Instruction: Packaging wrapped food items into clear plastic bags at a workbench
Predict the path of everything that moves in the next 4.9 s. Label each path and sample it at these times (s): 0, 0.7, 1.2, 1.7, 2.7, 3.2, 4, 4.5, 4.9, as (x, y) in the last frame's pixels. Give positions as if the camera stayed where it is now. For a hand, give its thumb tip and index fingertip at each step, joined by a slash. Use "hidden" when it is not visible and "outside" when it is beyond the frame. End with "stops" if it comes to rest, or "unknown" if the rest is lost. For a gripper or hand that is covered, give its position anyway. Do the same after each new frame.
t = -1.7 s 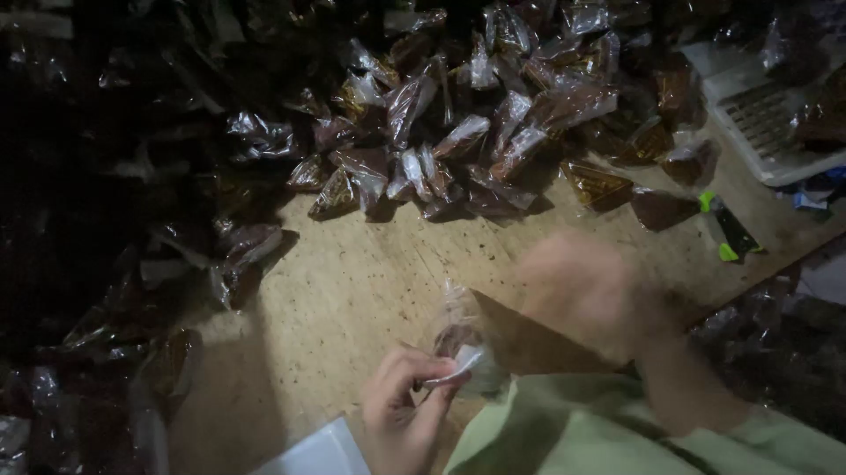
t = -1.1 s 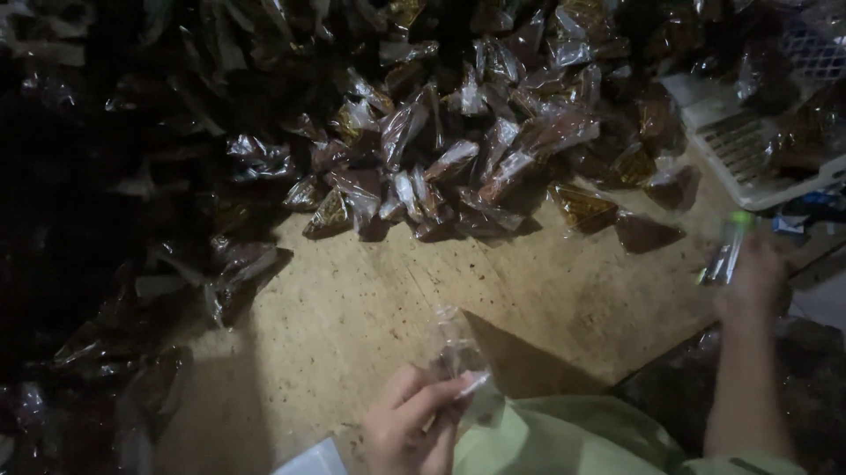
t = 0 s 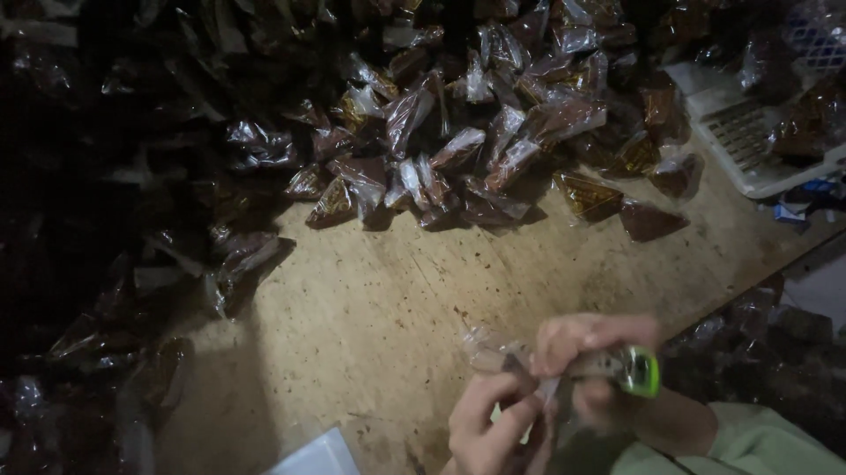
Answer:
green and black stapler: (611, 368) (518, 277) (614, 299) stops
clear plastic bag of wrapped food: (509, 363) (528, 373) (559, 327) hidden hidden hidden hidden hidden hidden
clear plastic bag: hidden hidden hidden (292, 461) (284, 451) (335, 382) (299, 389) (318, 385) (316, 383)
wrapped triangular snack with golden pattern: (587, 197) (587, 197) (587, 197) (587, 197) (530, 253) (629, 228) (541, 239) (495, 290) (497, 294)
wrapped brown triangular snack: (650, 220) (650, 220) (650, 220) (650, 220) (650, 220) (644, 252) hidden hidden hidden
left hand: (555, 395)/(542, 399) (519, 399)/(493, 346) (512, 402)/(485, 352) (342, 441)/(308, 431) (400, 431)/(342, 431) (398, 385)/(410, 365) (397, 406)/(367, 383) (388, 375)/(394, 390) (389, 359)/(387, 373)
right hand: (597, 396)/(595, 344) (514, 285)/(519, 275) (571, 343)/(563, 270) unknown

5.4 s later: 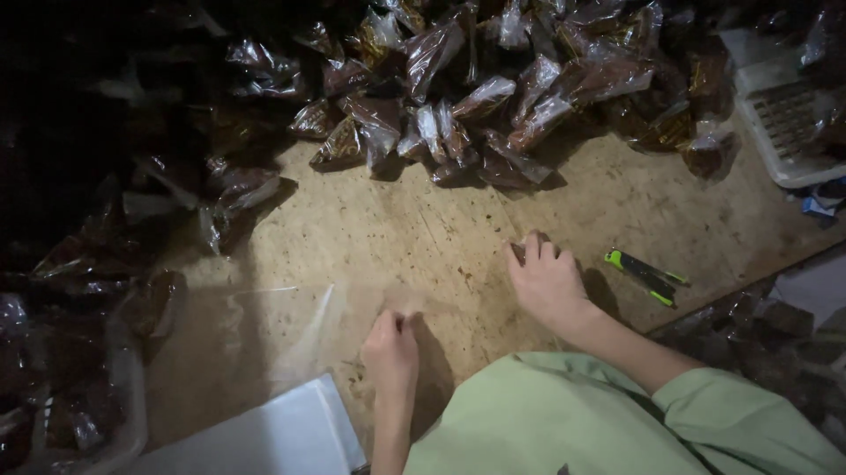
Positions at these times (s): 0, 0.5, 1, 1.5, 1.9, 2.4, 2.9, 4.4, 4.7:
clear plastic bag: (324, 327) (340, 325) (346, 326) (376, 307) (373, 306) (370, 309) (366, 302) (354, 262) (359, 255)
wrapped triangular snack with golden pattern: (520, 249) (515, 247) (461, 353) (450, 313) (418, 296) hidden hidden hidden hidden
wrapped triangular snack with golden pattern: (513, 162) (513, 162) (513, 162) (513, 162) (513, 162) (513, 162) (492, 171) hidden hidden
left hand: (406, 318)/(403, 330) (428, 331)/(434, 310) (435, 341)/(433, 321) (427, 338)/(434, 298) (446, 325)/(439, 295) (451, 313)/(413, 289) (425, 303)/(424, 270) (423, 288)/(417, 259) (427, 281)/(431, 247)
right hand: (525, 269)/(510, 244) (519, 269)/(506, 242) (468, 348)/(442, 320) (452, 311)/(441, 282) (445, 323)/(431, 291) (544, 157)/(520, 122) (489, 161)/(495, 150) (495, 178)/(497, 141) (484, 186)/(493, 160)

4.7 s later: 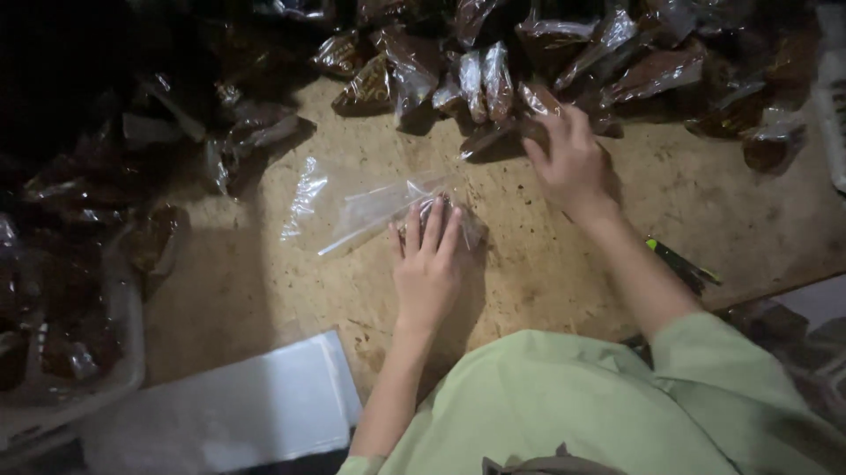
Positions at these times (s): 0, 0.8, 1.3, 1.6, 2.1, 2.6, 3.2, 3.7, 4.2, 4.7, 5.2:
clear plastic bag: (381, 211) (380, 220) (391, 216) (380, 205) (376, 202) (378, 197) (369, 200) (365, 198) (367, 198) (366, 195) (375, 203)
wrapped brown triangular snack: (538, 106) (494, 258) (472, 239) (432, 213) hidden hidden hidden hidden hidden hidden hidden
wrapped brown triangular snack: hidden hidden hidden hidden hidden hidden (614, 90) (577, 150) (499, 251) (478, 258) (466, 243)
left hand: (450, 248)/(459, 212) (473, 237)/(463, 210) (466, 230)/(448, 199) (463, 229)/(452, 198) (436, 241)/(440, 194) (418, 229)/(433, 189) (428, 219)/(432, 188) (424, 223)/(432, 186) (443, 211)/(433, 179) (440, 209)/(432, 178) (457, 231)/(451, 200)
right hand: (520, 151)/(535, 123) (484, 274)/(504, 241) (468, 228)/(471, 226) (458, 221)/(453, 220) (532, 86)/(542, 62) (659, 98)/(690, 73) (583, 116)/(615, 96) (561, 166)/(568, 164) (507, 281)/(486, 255) (498, 290)/(497, 272) (458, 253)/(448, 239)

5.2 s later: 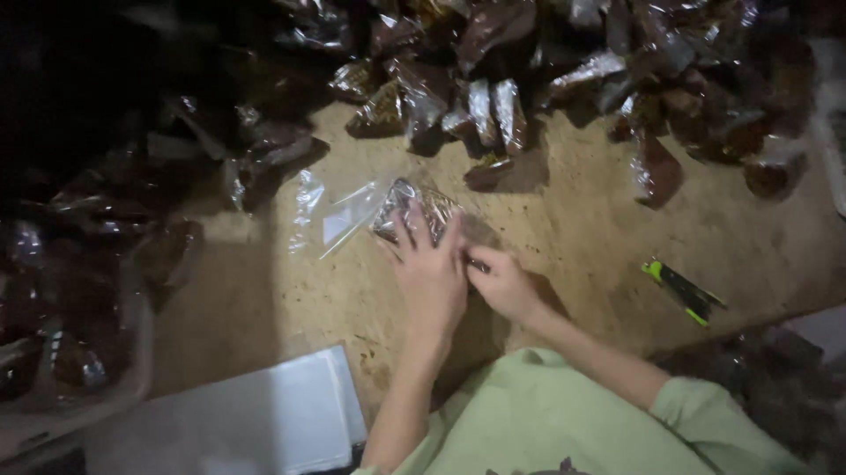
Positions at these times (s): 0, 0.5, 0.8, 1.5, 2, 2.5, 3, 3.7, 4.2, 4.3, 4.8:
clear plastic bag: (386, 218) (415, 210) (415, 205) (400, 201) (395, 198) (389, 186) (395, 187) (408, 192) (395, 186) stops
wrapped brown triangular snack: (473, 257) (493, 266) (481, 237) (449, 223) hidden hidden hidden hidden hidden hidden hidden
wrapped brown triangular snack: (654, 169) (654, 169) (654, 169) (654, 169) (654, 169) (578, 185) (492, 261) (459, 217) hidden hidden hidden
wrapped triangular snack with golden pattern: (490, 173) (490, 173) (490, 173) (490, 173) (511, 173) (552, 155) (551, 147) (551, 147) (536, 147) (523, 156) hidden
left hand: (465, 246)/(460, 216) (469, 256)/(468, 232) (454, 255)/(470, 237) (449, 272)/(448, 236) (442, 251)/(437, 210) (450, 234)/(446, 200) (466, 232)/(459, 205) (486, 246)/(475, 212) (456, 242)/(461, 203) (466, 232)/(463, 200) (439, 229)/(460, 194)
right hand: (466, 267)/(456, 254) (504, 256)/(471, 229) (484, 251)/(477, 237) (453, 262)/(456, 238) (501, 165)/(506, 155) (570, 201)/(592, 174) (498, 287)/(493, 265) (466, 219)/(469, 217) (542, 138)/(561, 117) (512, 149)/(527, 139) (571, 108)/(599, 94)

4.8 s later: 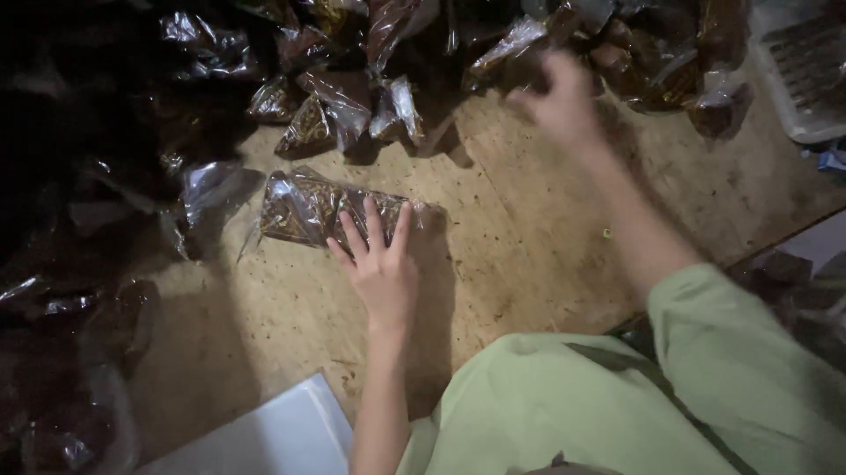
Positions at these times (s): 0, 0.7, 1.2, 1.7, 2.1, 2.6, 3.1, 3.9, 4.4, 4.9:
clear plastic bag: (337, 211) (335, 214) (327, 215) (329, 215) (345, 205) (344, 204) (351, 219) (388, 305) (391, 288) (448, 238)
wrapped brown triangular snack: hidden (386, 49) (434, 106) (431, 245) (413, 232) (410, 229) hidden hidden hidden hidden
left hand: (394, 242)/(406, 204) (407, 243)/(408, 204) (420, 234)/(402, 203) (408, 232)/(395, 205) (412, 259)/(416, 238) (411, 266)/(406, 232) (455, 259)/(456, 251) (399, 305)/(385, 290) (406, 286)/(398, 293) (413, 262)/(400, 301)
right hand: (497, 95)/(525, 75) (392, 2)/(409, 28) (432, 141)/(428, 98) (430, 268)/(410, 242) (423, 241)/(413, 226) (437, 251)/(430, 218) (422, 257)/(417, 221) (377, 420)/(382, 387) (426, 334)/(405, 296) (525, 156)/(571, 127)

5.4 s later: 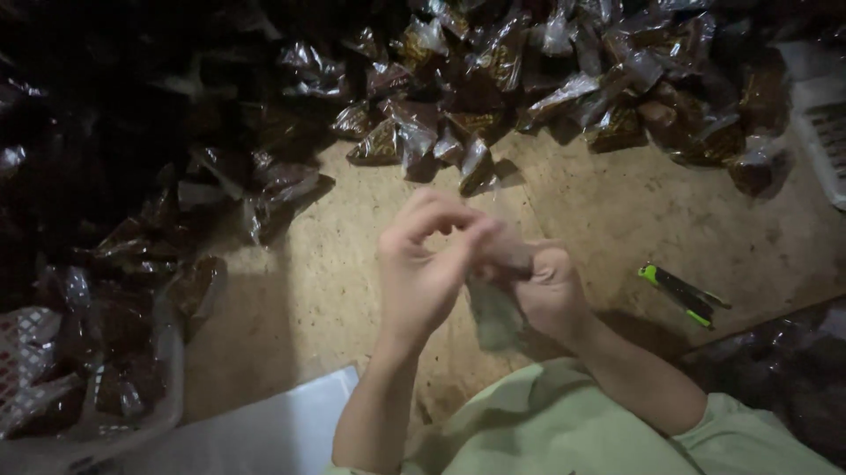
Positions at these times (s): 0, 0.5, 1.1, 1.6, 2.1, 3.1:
green and black stapler: (681, 293) (681, 293) (681, 293) (681, 293) (664, 275) (587, 257)
clear plastic bag: (500, 290) (516, 298) (500, 302) (496, 308) (479, 292) (524, 299)
left hand: (487, 225)/(478, 223) (500, 260)/(510, 257) (479, 278)/(467, 248) (515, 310)/(490, 270) (463, 263)/(459, 260) (532, 301)/(519, 303)
right hand: (493, 270)/(492, 278) (513, 281)/(508, 271) (504, 279)/(492, 254) (504, 288)/(498, 281) (647, 303)/(682, 273) (602, 250)/(597, 233)

